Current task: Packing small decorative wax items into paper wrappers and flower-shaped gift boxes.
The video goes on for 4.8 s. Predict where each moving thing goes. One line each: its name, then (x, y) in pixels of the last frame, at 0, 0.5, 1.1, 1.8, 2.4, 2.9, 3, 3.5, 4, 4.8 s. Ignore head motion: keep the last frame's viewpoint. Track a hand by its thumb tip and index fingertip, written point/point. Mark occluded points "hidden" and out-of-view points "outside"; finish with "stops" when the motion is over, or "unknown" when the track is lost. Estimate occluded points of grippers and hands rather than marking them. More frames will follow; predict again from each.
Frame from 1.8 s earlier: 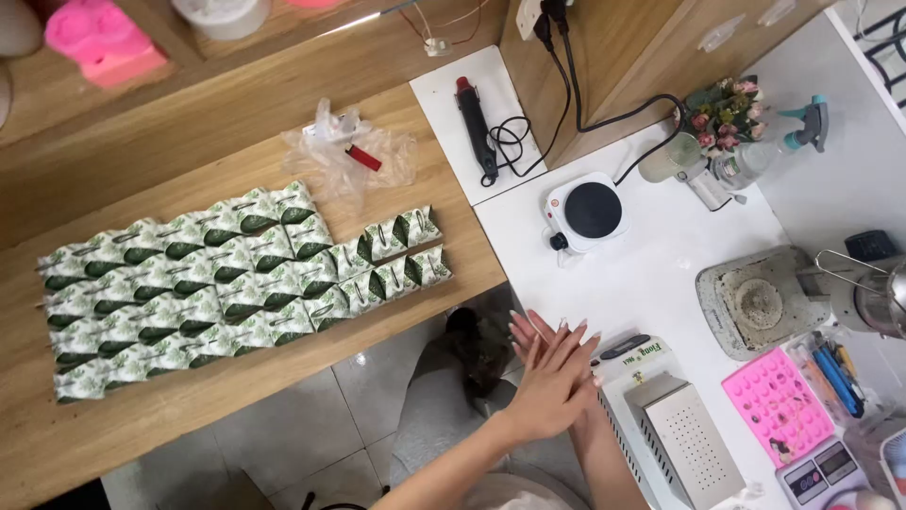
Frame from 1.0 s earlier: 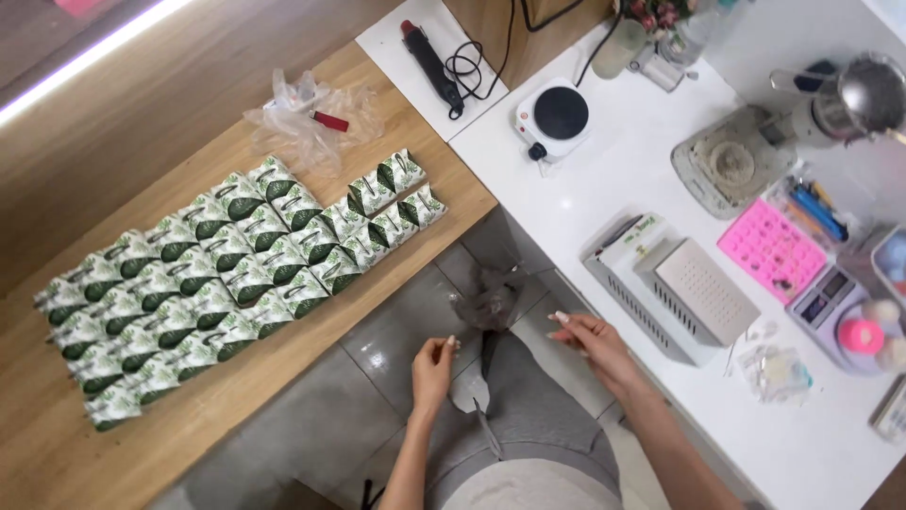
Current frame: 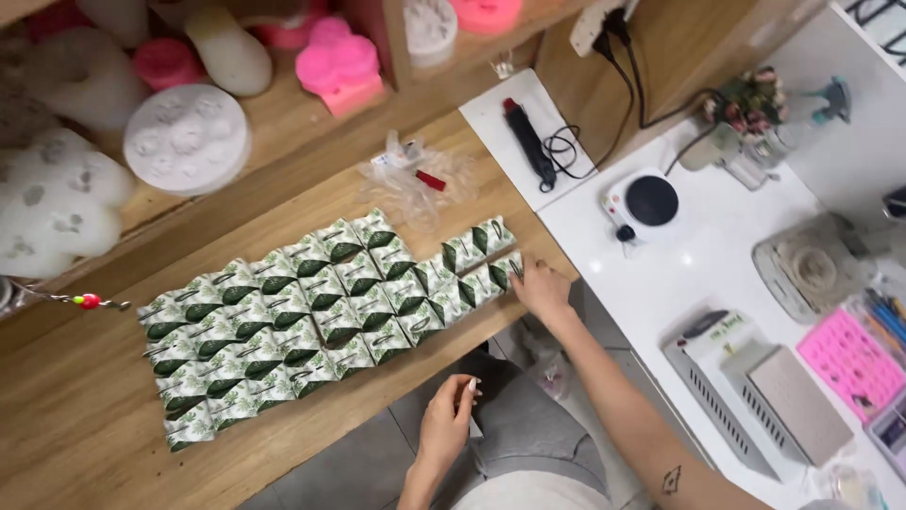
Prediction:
green leaf-print paper gift box: (507, 269) (492, 251) (574, 257) (612, 265) (604, 251) (568, 231) (569, 229) (565, 240) (561, 233) (545, 234)
left hand: (471, 385)/(474, 384) (467, 298)/(461, 297) (561, 254)/(556, 249) (597, 246)/(593, 248) (599, 231)/(594, 236) (559, 233)/(551, 230) (570, 245)/(558, 217) (557, 252)/(554, 227) (555, 257)/(544, 230) (531, 252)/(540, 241)
right hand: (511, 273)/(526, 260) (510, 256)/(510, 244) (588, 274)/(583, 265) (621, 253)/(619, 245) (610, 251)/(604, 242) (580, 245)/(581, 221) (586, 246)/(588, 223) (606, 251)/(596, 241) (587, 240)/(582, 222) (557, 232)/(550, 228)

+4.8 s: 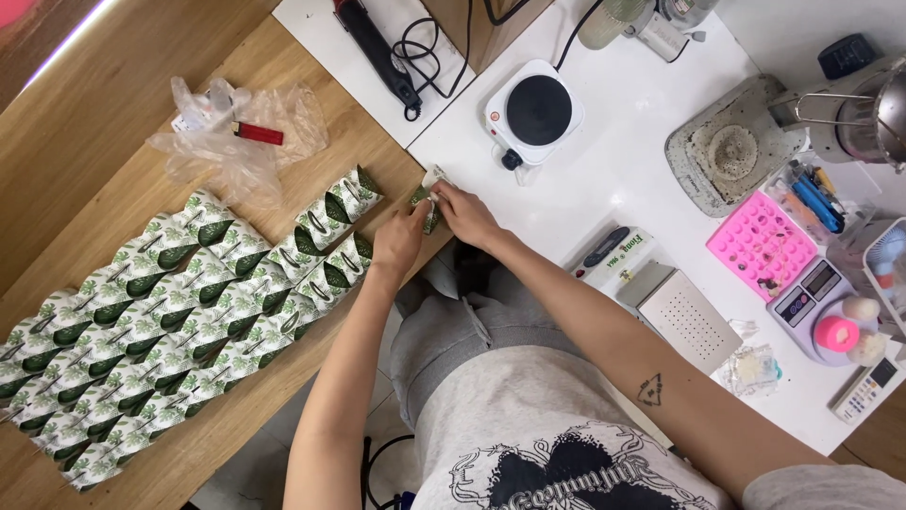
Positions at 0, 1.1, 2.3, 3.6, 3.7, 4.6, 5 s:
yellow wax piece in clear wrapper: hidden hidden (432, 210) (497, 236) (500, 237) (505, 245) (494, 237)
left hand: (417, 221)/(425, 207) (427, 220)/(411, 212) (406, 246)/(386, 185) (472, 238)/(479, 209) (472, 240)/(482, 214) (474, 246)/(483, 222) (458, 239)/(469, 217)
right hand: (437, 198)/(432, 191) (436, 197)/(438, 193) (457, 224)/(442, 187) (519, 272)/(519, 201) (528, 267)/(524, 201) (569, 216)/(560, 225) (537, 250)/(553, 237)

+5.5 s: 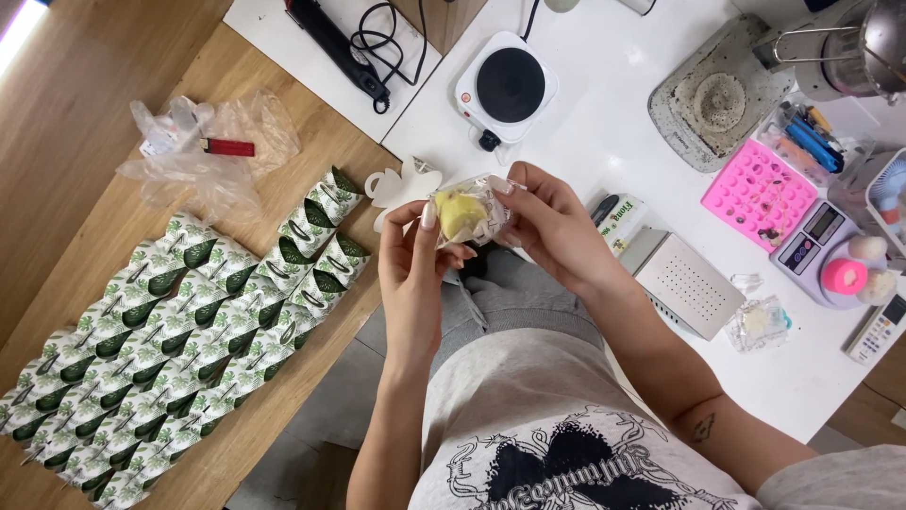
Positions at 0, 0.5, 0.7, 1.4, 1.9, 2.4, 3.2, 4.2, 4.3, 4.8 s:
green leaf-print paper gift box: (406, 191) (406, 191) (406, 191) (406, 191) (402, 198) (429, 230) (434, 320) (404, 264) (399, 257) (382, 235)
yellow wax piece in clear wrapper: (467, 214) (449, 212) (456, 223) (561, 168) (550, 174) (559, 174) stops
left hand: (425, 218)/(432, 208) (410, 228)/(425, 199) (460, 250)/(436, 193) (424, 246)/(408, 234) (408, 226)/(387, 217) (415, 261)/(419, 234) (469, 319)/(405, 252) (431, 307)/(331, 259) (430, 308)/(323, 263) (369, 281)/(289, 230)
right hand: (505, 182)/(506, 197) (495, 238)/(502, 226) (497, 249)/(507, 223) (560, 184)/(563, 171) (542, 189)/(569, 167) (456, 190)/(449, 171) (461, 187)/(443, 204) (487, 232)/(468, 218) (484, 216)/(466, 202) (465, 201)/(456, 191)

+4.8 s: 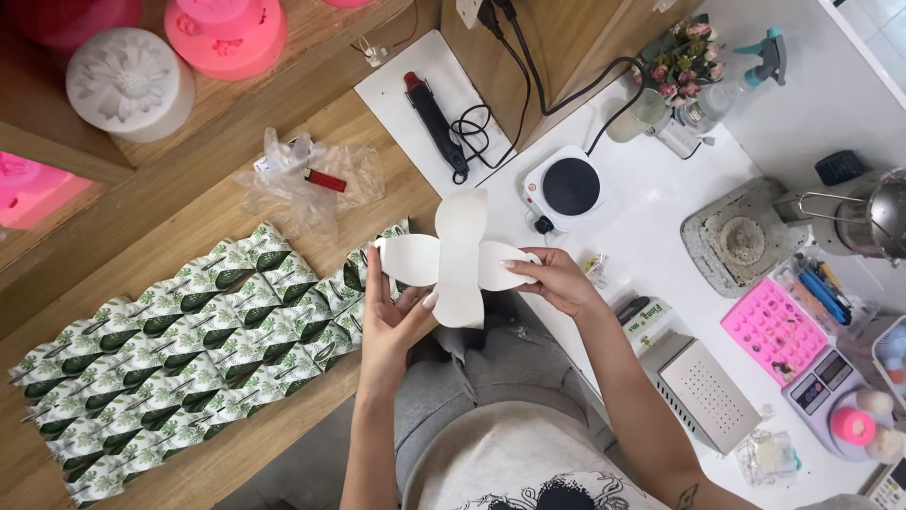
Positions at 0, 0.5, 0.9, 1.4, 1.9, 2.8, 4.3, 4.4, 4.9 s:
green leaf-print paper gift box: (459, 264) (401, 182) (388, 153) stops
green leaf-print paper gift box: (395, 235) (395, 235) (395, 235) (395, 237) (439, 259) (463, 272) (451, 258) (453, 259) (458, 271)
left hand: (432, 301)/(373, 242) (384, 326)/(349, 299) (367, 345)/(330, 324) (372, 329)/(350, 307) (415, 290)/(396, 260) (454, 274)/(455, 270) (445, 265)/(436, 267) stops
right hand: (510, 265)/(503, 256) (455, 198)/(451, 191) (422, 192)/(449, 187) (405, 240)/(413, 234) (455, 265)/(455, 255) (464, 307)/(449, 256) (464, 272)/(455, 262) (467, 269)/(460, 261) (475, 276)/(465, 264)

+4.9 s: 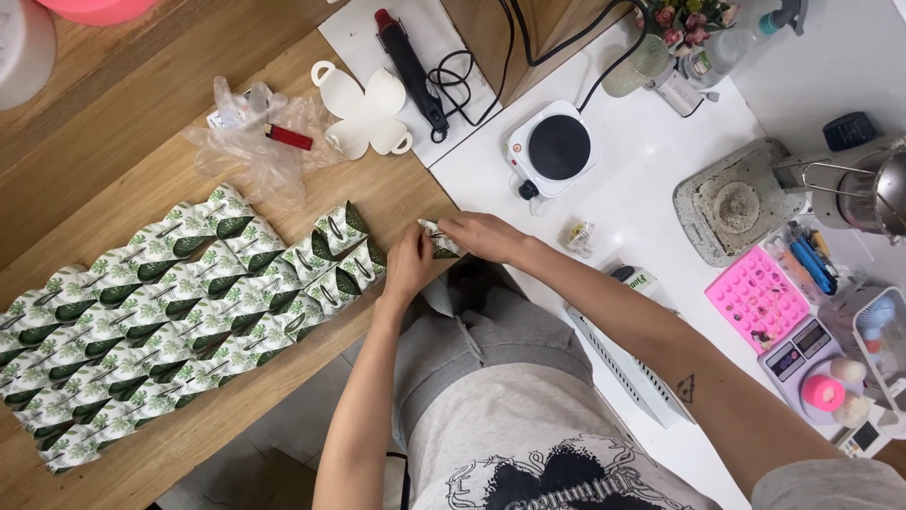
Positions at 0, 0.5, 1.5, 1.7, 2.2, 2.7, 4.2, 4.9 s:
green leaf-print paper gift box: (440, 238) (433, 239) (448, 249) (441, 241) (434, 247) (385, 234) (448, 305) (457, 309)
white wax piece in clear printed wrapper: hidden hidden hidden hidden hidden (445, 254) (537, 243) (542, 241)
left hand: (428, 233)/(424, 233) (422, 230)/(419, 234) (447, 280)/(440, 226) (437, 268)/(427, 222) (411, 251)/(428, 207) (353, 229)/(367, 192) (410, 267)/(475, 231) (424, 271)/(500, 226)
right hand: (459, 242)/(448, 230) (452, 256)/(432, 217) (466, 238)/(458, 229) (483, 225)/(479, 213) (480, 246)/(463, 213) (446, 284)/(438, 226) (523, 246)/(561, 217) (528, 244)/(566, 225)

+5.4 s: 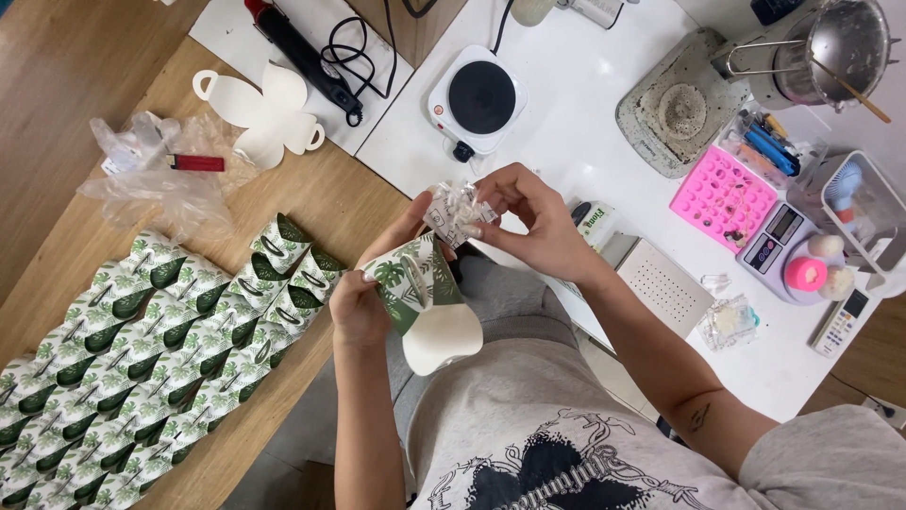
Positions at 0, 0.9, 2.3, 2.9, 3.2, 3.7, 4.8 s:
green leaf-print paper gift box: (419, 295) (399, 293) (403, 251) (381, 243) (352, 252) (390, 234) (403, 232)
white wax piece in clear printed wrapper: (459, 214) (552, 163) (547, 170) stops
left hand: (368, 278)/(422, 202) (358, 280)/(384, 219) (371, 231)/(399, 200) (350, 233)/(352, 221) (361, 249)/(272, 241) (405, 252)/(361, 230) (417, 254)/(371, 217)
right hand: (476, 233)/(478, 193) (561, 173)/(567, 161) (484, 196)/(474, 162) (408, 225)/(418, 226) (395, 246)/(391, 256) (415, 266)/(419, 254) (417, 229)/(411, 222)

